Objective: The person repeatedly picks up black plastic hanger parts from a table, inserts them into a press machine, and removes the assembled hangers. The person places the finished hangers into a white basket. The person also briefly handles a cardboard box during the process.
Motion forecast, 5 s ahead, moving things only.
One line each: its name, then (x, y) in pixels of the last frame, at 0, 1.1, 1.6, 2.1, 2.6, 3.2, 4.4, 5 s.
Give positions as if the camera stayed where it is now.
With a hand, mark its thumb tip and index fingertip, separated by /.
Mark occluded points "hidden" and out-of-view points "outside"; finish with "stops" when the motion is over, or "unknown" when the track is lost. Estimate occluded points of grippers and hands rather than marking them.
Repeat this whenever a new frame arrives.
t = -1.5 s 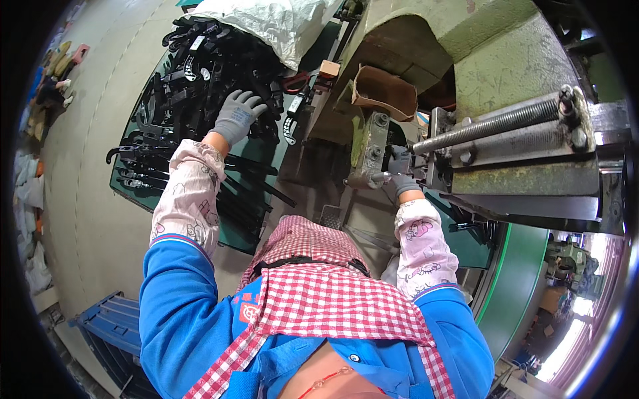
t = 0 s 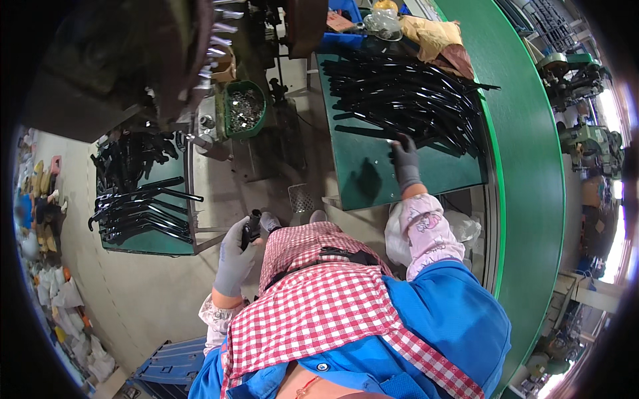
black hook bracket: (251, 227) (298, 205) (163, 249) (81, 239) (35, 196) (151, 117) (83, 213) (81, 218)
long bent black bar: (384, 135) (391, 156) (297, 173) (244, 166) (244, 125) (298, 183) (162, 199) (161, 194)
left hand: (258, 240)/(252, 220) (276, 219)/(271, 195) (231, 228)/(220, 195) (193, 206)/(184, 180) (183, 143)/(181, 121) (216, 177)/(217, 155) (145, 199)/(145, 203) (182, 119)/(179, 115)
right hand: (393, 140)/(396, 134) (357, 176)/(353, 163) (279, 191)/(263, 170) (211, 193)/(228, 172) (205, 137)/(208, 115) (249, 107)/(257, 100) (279, 107)/(279, 102) (193, 129)/(197, 119)

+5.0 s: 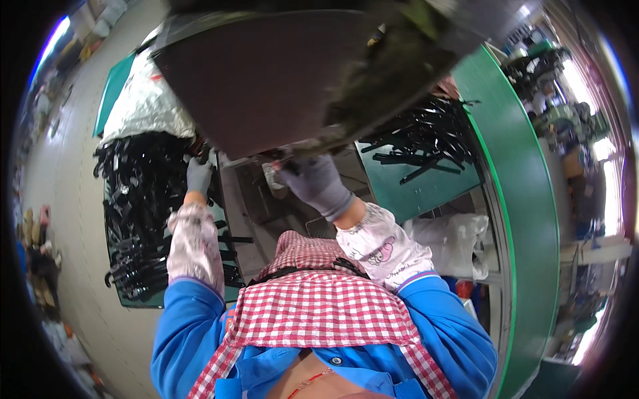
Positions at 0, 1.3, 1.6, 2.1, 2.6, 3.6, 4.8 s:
black hook bracket: hidden (349, 231) (361, 233) (277, 250) (249, 201) (255, 172) (169, 233)
long bent black bar: hidden (428, 174) (410, 190) (352, 192) (338, 170) (348, 163) (289, 217)
left hand: (212, 160)/(207, 156) (341, 247)/(325, 231) (338, 243)/(330, 217) (279, 246)/(268, 222) (254, 204)/(251, 178) (260, 180)/(265, 152) (262, 217)/(268, 210)
right hand: (279, 164)/(282, 154) (421, 164)/(417, 156) (413, 200)/(413, 191) (345, 211)/(361, 190) (318, 186)/(337, 172) (321, 169)/(341, 169) (314, 141)/(314, 133)

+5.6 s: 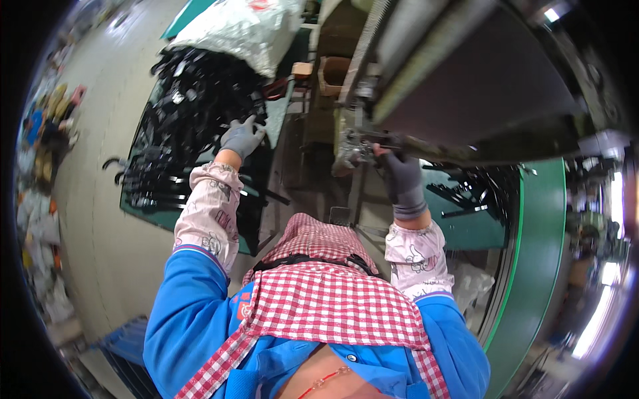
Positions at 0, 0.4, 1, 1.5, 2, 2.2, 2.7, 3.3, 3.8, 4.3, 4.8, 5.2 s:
black hook bracket: hidden hidden (301, 211) (338, 222) (309, 220) (290, 191) (315, 129) (329, 114) (340, 112) (261, 97) (152, 148) hidden
long bent black bar: hidden hidden (455, 197) (438, 233) (398, 226) (381, 207) (409, 176) (411, 209) (391, 213) (357, 195) (229, 174) hidden
left hand: (259, 133)/(247, 117) (247, 129)/(244, 122) (300, 214)/(297, 194) (321, 228)/(331, 210) (308, 221)/(304, 203) (290, 194)/(287, 177) (321, 133)/(323, 116) (333, 116)/(335, 112) (407, 236)/(409, 232) (362, 205)/(367, 203) (204, 157)/(187, 140) (221, 128)/(224, 111)
right hand: (372, 157)/(372, 150) (340, 145)/(341, 133) (442, 207)/(446, 193) (423, 236)/(422, 218) (373, 232)/(366, 215) (353, 211)/(352, 192) (378, 172)/(380, 151) (371, 162)/(367, 173) (367, 127)/(374, 118) (382, 134)/(386, 127) (372, 139)/(375, 131) (358, 149)/(360, 142)

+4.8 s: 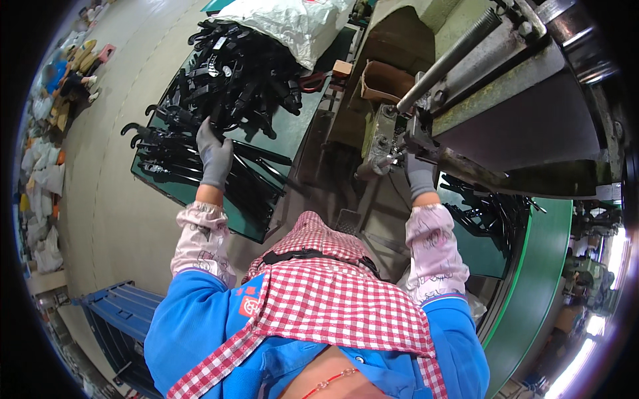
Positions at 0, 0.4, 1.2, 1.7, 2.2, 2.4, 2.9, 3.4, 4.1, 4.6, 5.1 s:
black hook bracket: hidden hidden (333, 261) (360, 243) (376, 262) (382, 256) (361, 246) (329, 205) (372, 144) (367, 130) (378, 120)
long bent black bar: hidden hidden (464, 222) (429, 259) (429, 256) (437, 257) (444, 247) (413, 207) (444, 180) (425, 199) (411, 219)
left hand: (227, 137)/(212, 116) (248, 111)/(254, 94) (331, 240)/(330, 226) (368, 240)/(367, 222) (386, 269)/(384, 257) (392, 267)/(390, 255) (366, 259)/(372, 233) (336, 222)/(340, 193) (371, 157)/(377, 138) (366, 150)/(375, 131) (426, 255)/(425, 251)
right hand: (398, 148)/(402, 142) (388, 157)/(391, 149) (450, 221)/(457, 215) (434, 232)/(445, 220) (438, 230)/(445, 224) (420, 249)/(424, 238) (427, 248)/(427, 235) (407, 217)/(413, 201) (421, 177)/(432, 158) (406, 182)/(409, 185) (402, 139)/(406, 136)

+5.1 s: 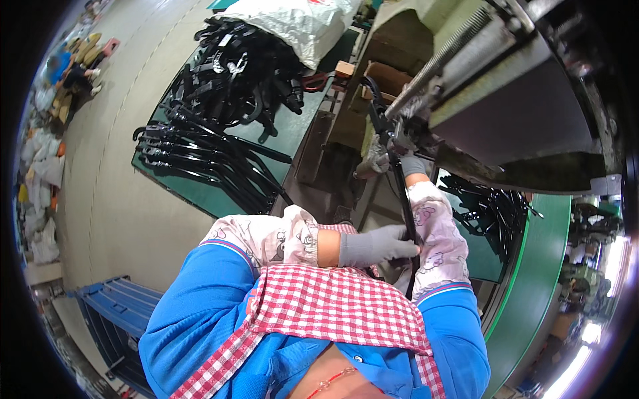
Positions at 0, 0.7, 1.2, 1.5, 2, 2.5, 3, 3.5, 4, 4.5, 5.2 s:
black hook bracket: (380, 120) (175, 121) hidden hidden hidden hidden hidden hidden hidden hidden hidden
long bent black bar: (409, 219) (249, 166) (262, 172) (262, 172) hidden hidden hidden hidden hidden hidden hidden
black hook bracket: hidden hidden hidden hidden (300, 211) (386, 258) (403, 251) (381, 253) (327, 205) (364, 148) (363, 130)
long bent black bar: hidden hidden hidden hidden hidden (472, 233) (475, 283) (457, 278) (410, 229) (446, 188) (435, 189)
left hand: (423, 253)/(422, 250) (224, 143)/(224, 142) (265, 97)/(252, 78) (250, 104)/(239, 92) (296, 198)/(301, 177) (392, 263)/(388, 244) (406, 265)/(409, 240) (380, 266)/(390, 242) (327, 215)/(336, 189) (361, 159)/(375, 138) (366, 148)/(374, 132)
right hand: (404, 142)/(407, 139) (403, 144)/(409, 138) (398, 162)/(399, 155) (389, 157)/(394, 145) (445, 198)/(448, 195) (473, 225)/(475, 236) (474, 266)/(474, 261) (451, 276)/(451, 263) (397, 231)/(413, 221) (428, 189)/(444, 184) (420, 191)/(432, 192)

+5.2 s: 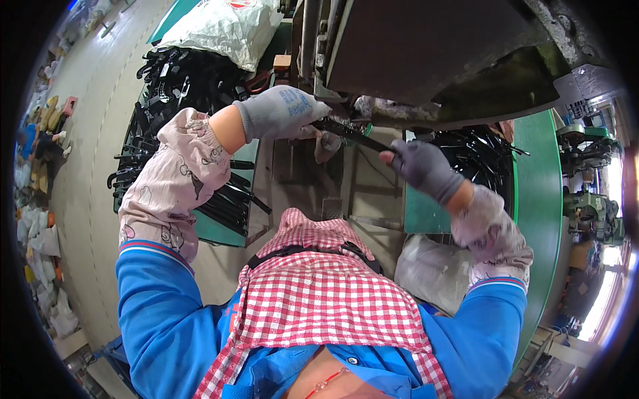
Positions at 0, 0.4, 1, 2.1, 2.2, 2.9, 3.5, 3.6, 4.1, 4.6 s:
black hook bracket: (305, 116) (316, 97) (322, 89) hidden hidden hidden hidden hidden hidden hidden
long bent black bar: (391, 153) (378, 191) (372, 191) (239, 192) (239, 192) hidden hidden hidden hidden hidden
black hook bracket: hidden hidden hidden hidden hidden (301, 209) (336, 202) (333, 201) (302, 178) (313, 125)
long bent black bar: hidden hidden hidden hidden hidden (444, 142) (430, 182) (424, 184) (381, 172) (391, 133)
left hand: (312, 133)/(317, 114) (320, 127)/(323, 103) (404, 219)/(406, 218) (213, 126)/(204, 123) (207, 129)/(199, 125) (309, 209)/(306, 199) (342, 220)/(340, 187) (335, 219)/(338, 184) (302, 191)/(302, 162) (307, 139)/(315, 112)
right hand: (382, 159)/(397, 157) (378, 166)/(383, 166) (362, 122)/(370, 116) (330, 121)/(325, 121) (326, 120)/(320, 121) (433, 146)/(432, 137) (417, 194)/(419, 174) (410, 196)/(411, 175) (352, 184)/(370, 170) (360, 135)/(372, 113)

